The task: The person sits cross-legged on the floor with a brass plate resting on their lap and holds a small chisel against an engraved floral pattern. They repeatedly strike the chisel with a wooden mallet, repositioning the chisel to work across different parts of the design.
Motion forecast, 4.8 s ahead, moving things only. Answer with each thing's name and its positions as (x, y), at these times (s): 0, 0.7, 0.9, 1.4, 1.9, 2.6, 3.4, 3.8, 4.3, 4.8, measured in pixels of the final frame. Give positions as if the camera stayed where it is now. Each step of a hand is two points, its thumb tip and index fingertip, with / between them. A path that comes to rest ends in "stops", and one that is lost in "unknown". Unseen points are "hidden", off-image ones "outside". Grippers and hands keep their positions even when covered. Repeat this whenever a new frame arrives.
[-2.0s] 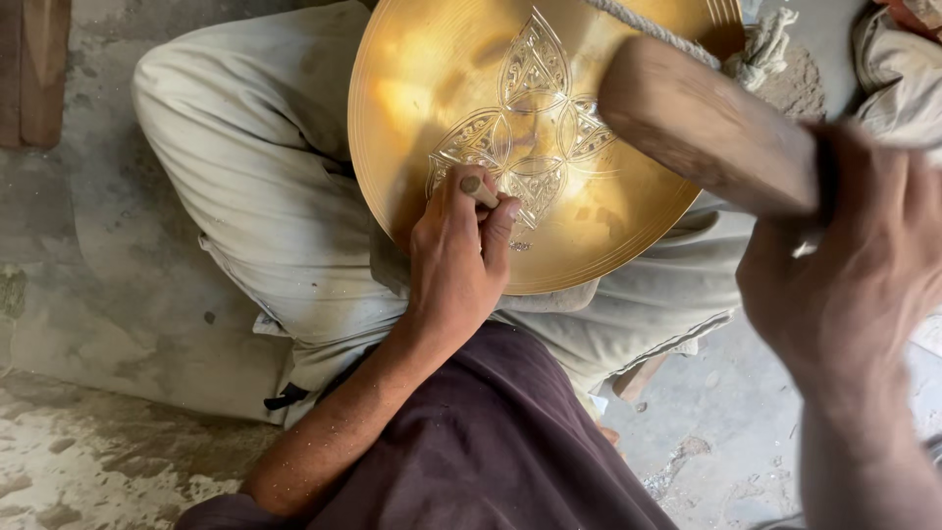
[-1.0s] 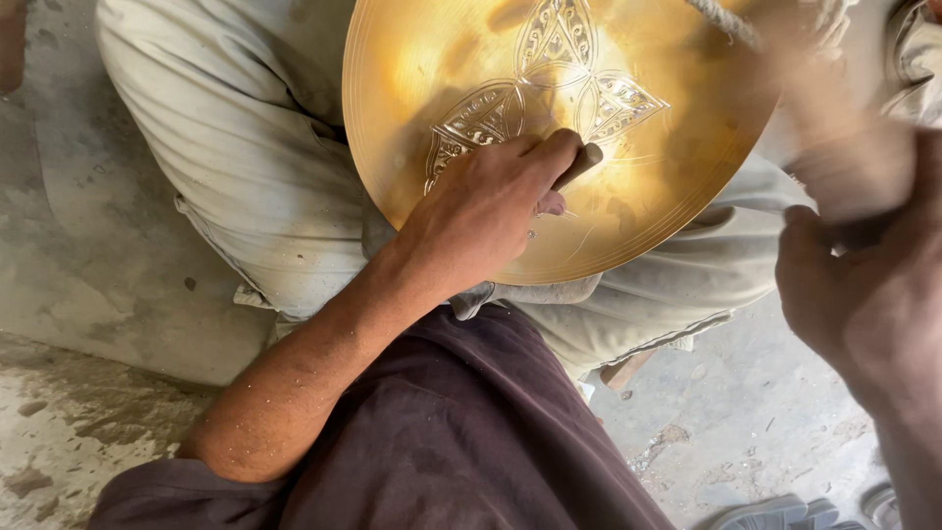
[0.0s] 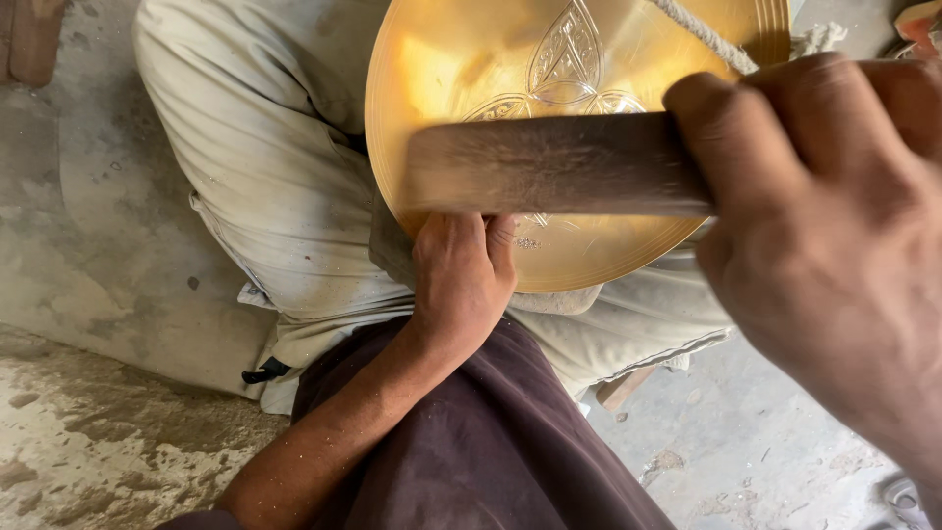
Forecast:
wooden mallet bar: (677, 162) (706, 164) (750, 182) (785, 196) (766, 173) (697, 164) (700, 333) (682, 314) (740, 186) (735, 161)
small metal chisel: (509, 181) (526, 189) (531, 191) (543, 152) (536, 180) (488, 164) (412, 137) (512, 139) (486, 149) (485, 154)
left hand: (520, 208)/(494, 201) (532, 206)/(507, 179) (545, 210)/(527, 181) (567, 189)/(546, 154) (552, 196)/(535, 172) (530, 204)/(497, 212) (465, 185)/(427, 151) (529, 176)/(513, 136) (518, 168)/(492, 157) (517, 171)/(493, 161)
right hand: (733, 159)/(717, 98) (780, 173)/(759, 118) (801, 194)/(787, 153) (839, 210)/(843, 164) (828, 183)/(829, 138) (753, 144)/(751, 122) (647, 349)/(695, 326) (641, 331)/(678, 314) (757, 219)/(804, 135) (737, 132)/(740, 92)

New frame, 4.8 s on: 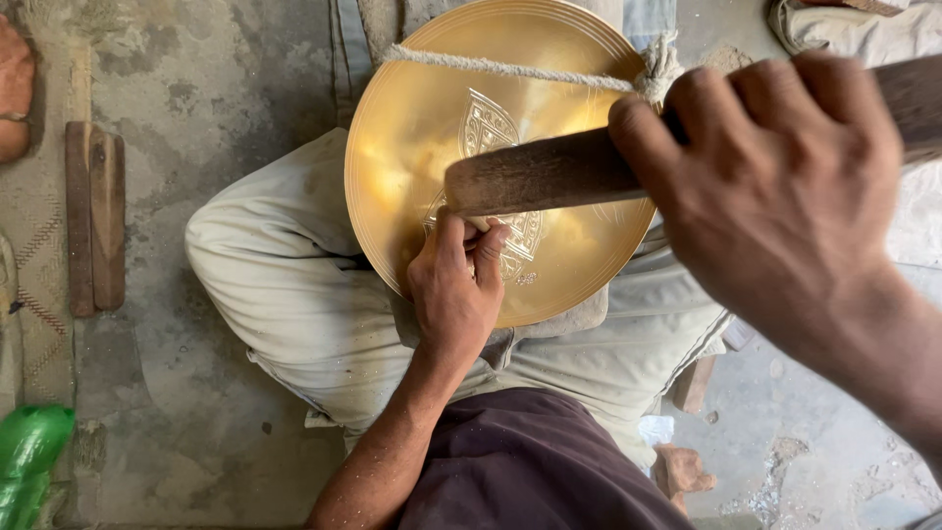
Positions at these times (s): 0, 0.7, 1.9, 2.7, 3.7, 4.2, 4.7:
wooden mallet bar: (670, 152) (690, 99) (634, 138) (678, 140) (667, 143) (657, 146) (649, 156)
left hand: (508, 227)/(486, 227) (502, 221)/(477, 218) (498, 218)/(477, 222) (498, 218)/(476, 222) (494, 217)/(474, 226) (492, 217)/(472, 224) (490, 215)/(473, 212)
right hand: (660, 130)/(645, 103) (648, 142)/(675, 29) (648, 134)/(644, 70) (655, 134)/(652, 110) (658, 125)/(664, 106) (655, 128)/(657, 104) (692, 151)/(672, 111)

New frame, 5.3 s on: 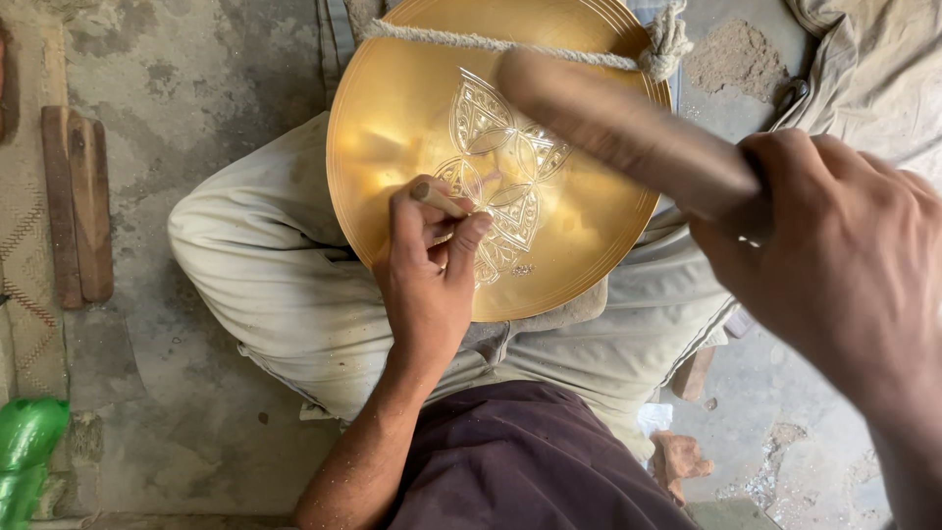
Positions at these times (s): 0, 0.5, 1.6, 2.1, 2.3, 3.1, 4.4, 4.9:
wooden mallet bar: (706, 174) (682, 131) (641, 143) (631, 140) (633, 146) (617, 161) (521, 152) (578, 174)
small metal chisel: (442, 202) (517, 209) (513, 205) (512, 203) (512, 203) (513, 200) (474, 215) (466, 212)
left hand: (483, 219)/(453, 199) (536, 231)/(519, 220) (531, 224)/(513, 218) (531, 223)/(511, 214) (533, 220)/(513, 212) (530, 219)/(510, 209) (506, 217)/(485, 217) (497, 218)/(474, 218)
right hand: (706, 201)/(762, 159) (661, 194)/(710, 140) (666, 158)/(675, 123) (670, 176)/(664, 125) (653, 169)/(656, 129) (651, 175)/(653, 131) (624, 155)/(597, 94) (651, 188)/(616, 125)

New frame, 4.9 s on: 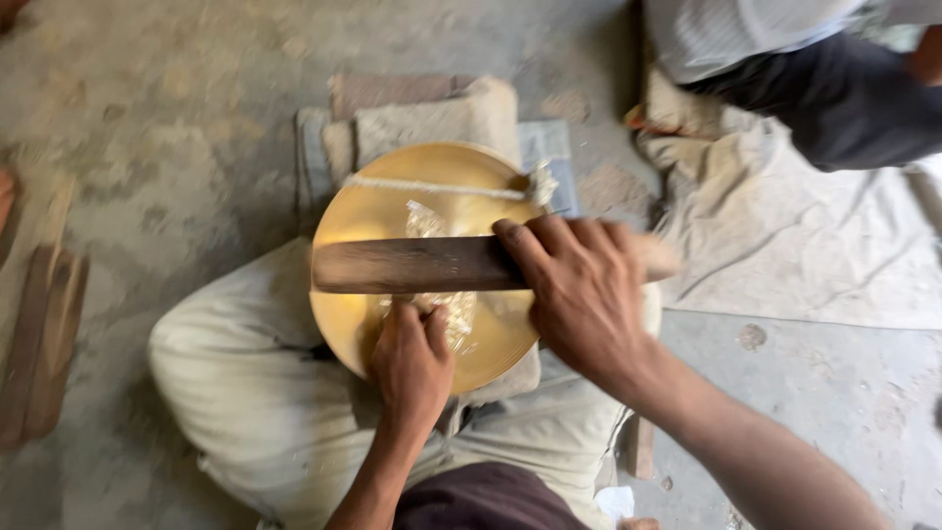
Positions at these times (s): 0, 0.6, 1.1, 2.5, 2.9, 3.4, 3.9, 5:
wooden mallet bar: (493, 264) (484, 272) (596, 291) (556, 214) (567, 219) (585, 236) (570, 194) (575, 232)
small metal chisel: (418, 305) (418, 305) (415, 304) (430, 304) (430, 304) (426, 305) (435, 307) (436, 319)
left hand: (443, 308)/(425, 310) (440, 310)/(422, 308) (445, 308)/(428, 307) (455, 306)/(436, 304) (454, 304)/(437, 301) (454, 307)/(440, 303) stops
right hand: (544, 271)/(511, 231) (552, 299)/(533, 255) (574, 321)/(598, 279) (555, 211)/(534, 191) (569, 214)/(536, 182) (589, 222)/(570, 219) (556, 245)/(544, 178) (576, 217)/(538, 205)

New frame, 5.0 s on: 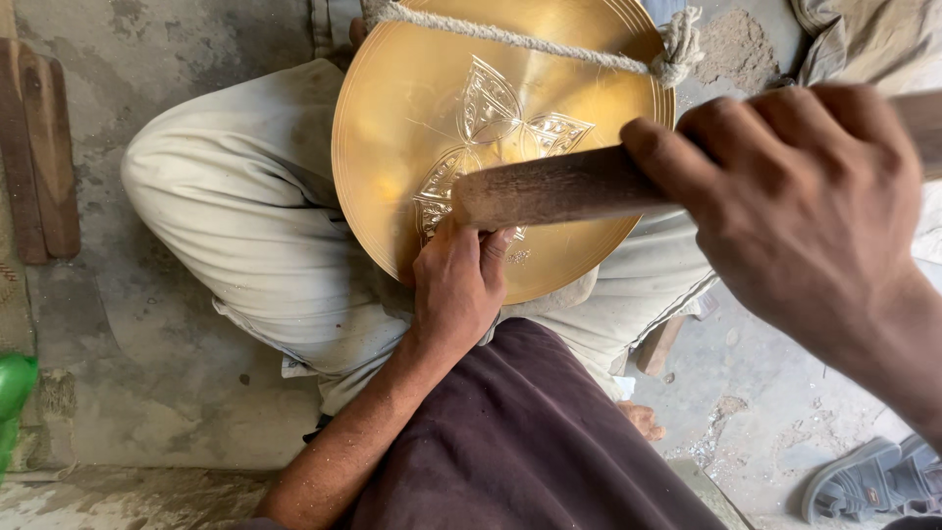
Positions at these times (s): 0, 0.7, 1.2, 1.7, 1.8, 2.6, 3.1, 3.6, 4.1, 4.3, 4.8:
wooden mallet bar: (699, 166) (664, 190) (670, 200) (686, 210) (693, 216) (707, 184) (703, 146) (693, 159) (692, 182) (682, 213) (774, 202)
small metal chisel: (483, 233) (486, 223) hidden hidden hidden (473, 220) (482, 221) (483, 229) (482, 230) (481, 234) (352, 228)
left hand: (509, 226)/(491, 218) (512, 231)/(494, 222) (511, 240)/(498, 226) (514, 237)/(496, 223) (511, 238)/(495, 234) (502, 231)/(485, 219) (507, 231)/(489, 227) (505, 234)/(488, 222) (505, 236)/(490, 218) (504, 237)/(486, 225) (387, 236)/(366, 235)
right hand: (707, 144)/(657, 115) (700, 182)/(675, 135) (712, 199)/(688, 162) (714, 208)/(691, 165) (708, 205)/(689, 165) (715, 185)/(713, 142) (684, 144)/(654, 101) (687, 169)/(657, 116) (682, 180)/(675, 144) (690, 195)/(682, 172) (704, 221)/(706, 233)

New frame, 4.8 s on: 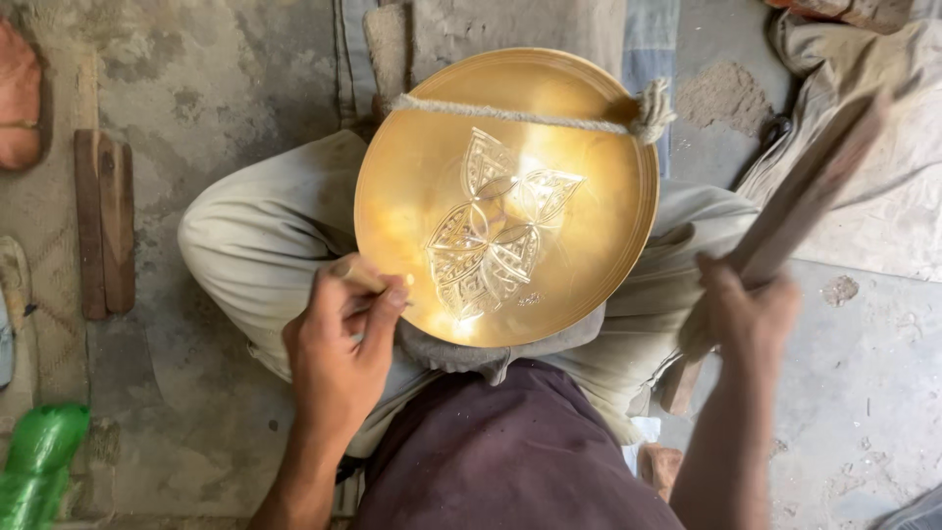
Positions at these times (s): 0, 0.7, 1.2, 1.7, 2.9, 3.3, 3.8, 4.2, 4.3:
wooden mallet bar: (773, 238) (727, 289) (739, 256) (603, 212) (568, 220) (610, 224) (580, 225) (602, 219) (570, 218)
small metal chisel: (368, 281) (463, 241) (483, 239) (480, 242) hidden (476, 259) (475, 263) (483, 252) (482, 251)
left hand: (399, 287)/(380, 287) (489, 260)/(466, 241) (506, 251)/(486, 236) stops
right hand: (706, 258)/(710, 270) (684, 296)/(692, 300) (677, 290)/(730, 267) (636, 200)/(619, 150) (639, 209)/(613, 168) (622, 200)/(606, 181) (624, 209)/(606, 182) stops

